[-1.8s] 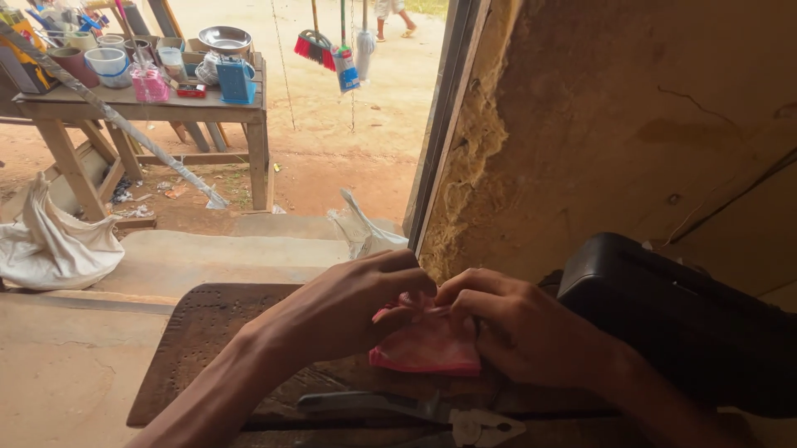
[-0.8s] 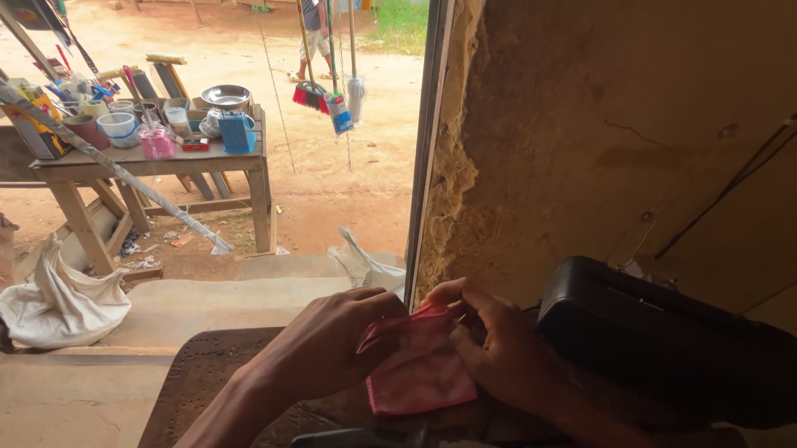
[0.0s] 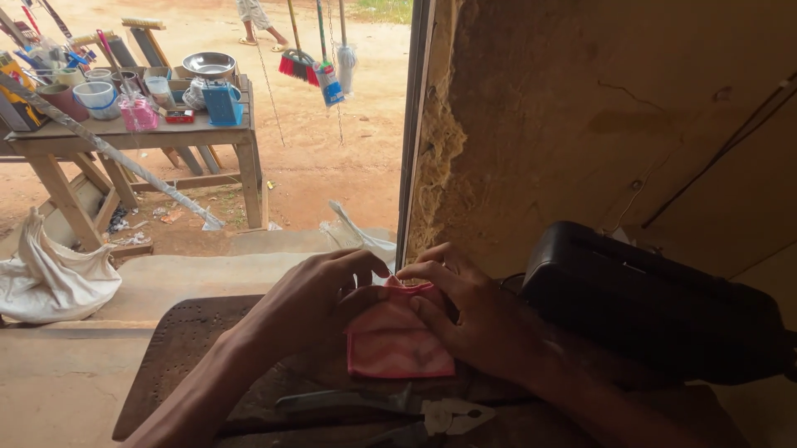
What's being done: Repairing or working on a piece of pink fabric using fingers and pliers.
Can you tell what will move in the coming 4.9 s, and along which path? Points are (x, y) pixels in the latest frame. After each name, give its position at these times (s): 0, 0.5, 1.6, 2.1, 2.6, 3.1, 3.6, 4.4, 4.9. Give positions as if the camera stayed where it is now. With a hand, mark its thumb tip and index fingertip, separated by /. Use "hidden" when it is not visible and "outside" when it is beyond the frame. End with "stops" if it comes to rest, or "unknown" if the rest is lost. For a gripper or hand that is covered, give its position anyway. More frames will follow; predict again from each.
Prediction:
pink zigzag-patterned cloth: (398, 333) (402, 334) (385, 284) (396, 267) (388, 270) (387, 272) (381, 280) (390, 273) (382, 270)
left hand: (375, 296)/(379, 276) (382, 311)/(387, 270) (390, 239)/(388, 232) (375, 262)/(372, 243) (374, 255)/(369, 236) (370, 240)/(371, 242) (371, 236)/(367, 250) (376, 240)/(375, 237) (365, 234)/(376, 229)
right hand: (414, 305)/(400, 281) (428, 296)/(409, 275) (396, 265)/(394, 240) (413, 251)/(420, 234) (411, 256)/(414, 252) (410, 257)/(413, 258) (406, 260)/(405, 265) (418, 248)/(420, 241) (409, 270)/(399, 239)

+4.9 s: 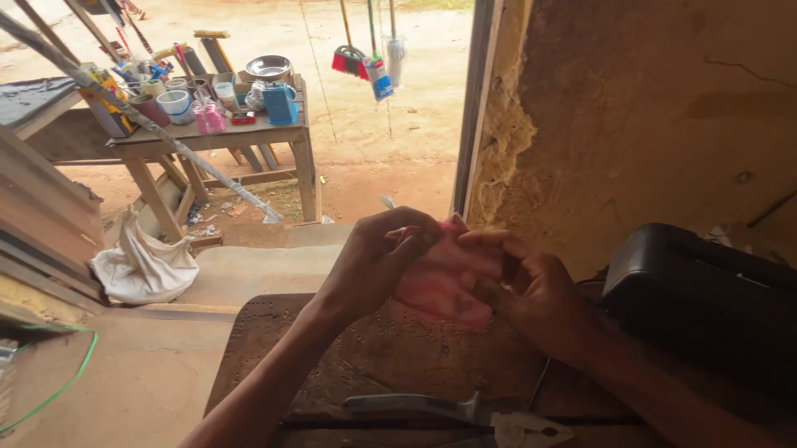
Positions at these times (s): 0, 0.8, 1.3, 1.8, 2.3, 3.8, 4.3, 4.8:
pink zigzag-patterned cloth: (446, 276) (468, 258) (463, 255) (462, 288) (486, 254) (465, 267) stops
left hand: (430, 239)/(440, 234) (449, 269)/(458, 237) (438, 253)/(432, 229) (442, 256)/(438, 253) (465, 267)/(453, 256) (453, 263)/(455, 240) (460, 268)/(463, 247) (461, 255)/(458, 258)
right hand: (474, 277)/(463, 244) (478, 279)/(472, 237) (485, 265)/(474, 254) (478, 278)/(468, 257) (493, 261)/(498, 245) (477, 271)/(480, 244) (484, 271)/(481, 247) (486, 256)/(473, 258)

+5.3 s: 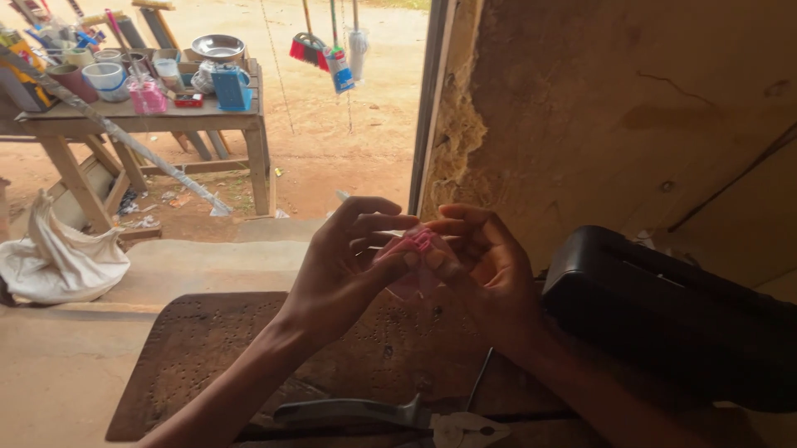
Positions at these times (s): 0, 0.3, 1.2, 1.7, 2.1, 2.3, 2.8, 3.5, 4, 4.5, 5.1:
pink zigzag-patterned cloth: (416, 261) (411, 256) (410, 263) (411, 267) (414, 273) (409, 274) (393, 271) (411, 256) (423, 239) (419, 233) (416, 248)
left hand: (411, 257)/(403, 218) (415, 269)/(410, 226) (405, 253)/(412, 247) (412, 259)/(409, 257) (417, 262)/(420, 250) (415, 250)/(419, 252) (387, 233)/(393, 264) (397, 243)/(417, 266) (413, 266)/(415, 238) (400, 263)/(419, 210) (389, 262)/(405, 235)
right hand: (437, 255)/(443, 214) (439, 250)/(432, 232) (434, 259)/(423, 250) (432, 260)/(425, 247) (435, 258)/(424, 235) (437, 263)/(433, 238) (401, 314)/(398, 238) (414, 283)/(419, 219) (427, 268)/(436, 209) (420, 273)/(437, 203) (423, 271)/(427, 229)

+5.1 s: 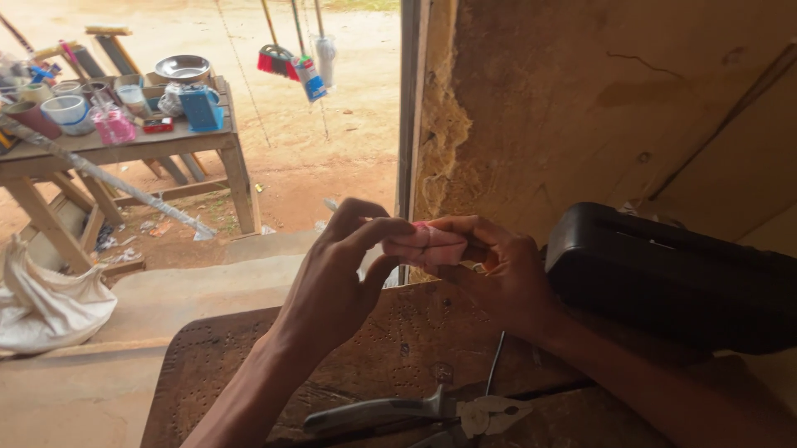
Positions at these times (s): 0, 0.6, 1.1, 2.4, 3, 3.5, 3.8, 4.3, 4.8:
pink zigzag-patterned cloth: (425, 245) (418, 234) (382, 229) (402, 260) (440, 239) (408, 261) (406, 259) (401, 276) (415, 272)
left hand: (401, 261)/(414, 233) (386, 247)/(398, 215) (337, 225)/(328, 195) (358, 216)/(360, 203) (409, 258)/(409, 222) (395, 243)/(415, 236) (382, 244)/(400, 237) (399, 253)/(409, 239) (413, 269)/(430, 242)
right hand: (434, 266)/(431, 225) (432, 267)/(430, 213) (437, 261)/(431, 223) (434, 266)/(417, 255) (440, 251)/(425, 227) (424, 273)/(417, 248) (426, 270)/(423, 237) (431, 267)/(425, 250) (434, 255)/(425, 256)

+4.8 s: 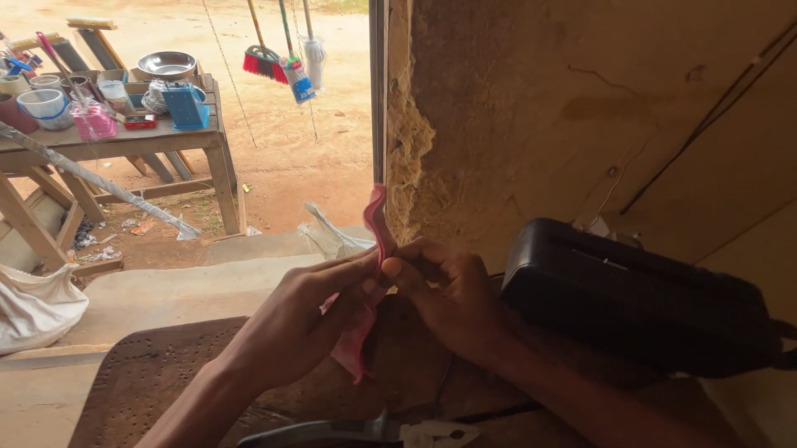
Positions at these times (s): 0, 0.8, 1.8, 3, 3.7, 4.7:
pink zigzag-patterned cloth: (367, 286) (364, 292) (359, 274) (341, 287) (316, 270) (326, 261)
left hand: (364, 284)/(384, 256) (375, 289)/(384, 277) (348, 257)/(366, 250) (246, 206)/(249, 193) (244, 215)/(244, 179) (239, 208)/(233, 185)
right hand: (387, 269)/(381, 270) (385, 278)/(381, 273) (398, 269)/(388, 270) (426, 243)/(426, 214) (406, 255)/(401, 225) (401, 261)/(403, 252)

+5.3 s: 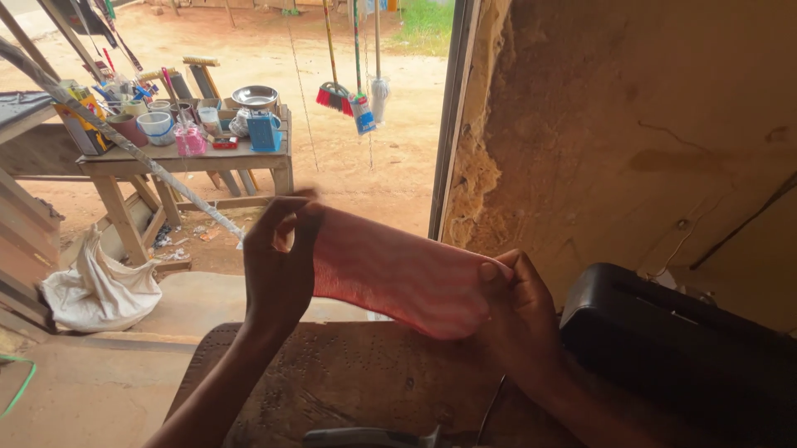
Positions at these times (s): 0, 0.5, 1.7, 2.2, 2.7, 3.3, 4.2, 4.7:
pink zigzag-patterned cloth: (398, 276) (413, 283) (387, 280) (400, 281) (435, 299) (414, 269) (406, 304) (391, 290)
left hand: (315, 209)/(318, 212) (334, 216)/(344, 224) (309, 212)/(321, 220) (321, 211)/(332, 224) (420, 277)/(427, 268) (396, 257)/(406, 249) (390, 257)/(399, 271) (375, 241)/(382, 253)
right hand: (488, 270)/(484, 281) (490, 265)/(484, 263) (458, 290)/(459, 287) (468, 279)/(464, 279) (463, 289)/(452, 275) (443, 310)/(424, 266) (445, 308)/(445, 293) (444, 302)/(434, 289)

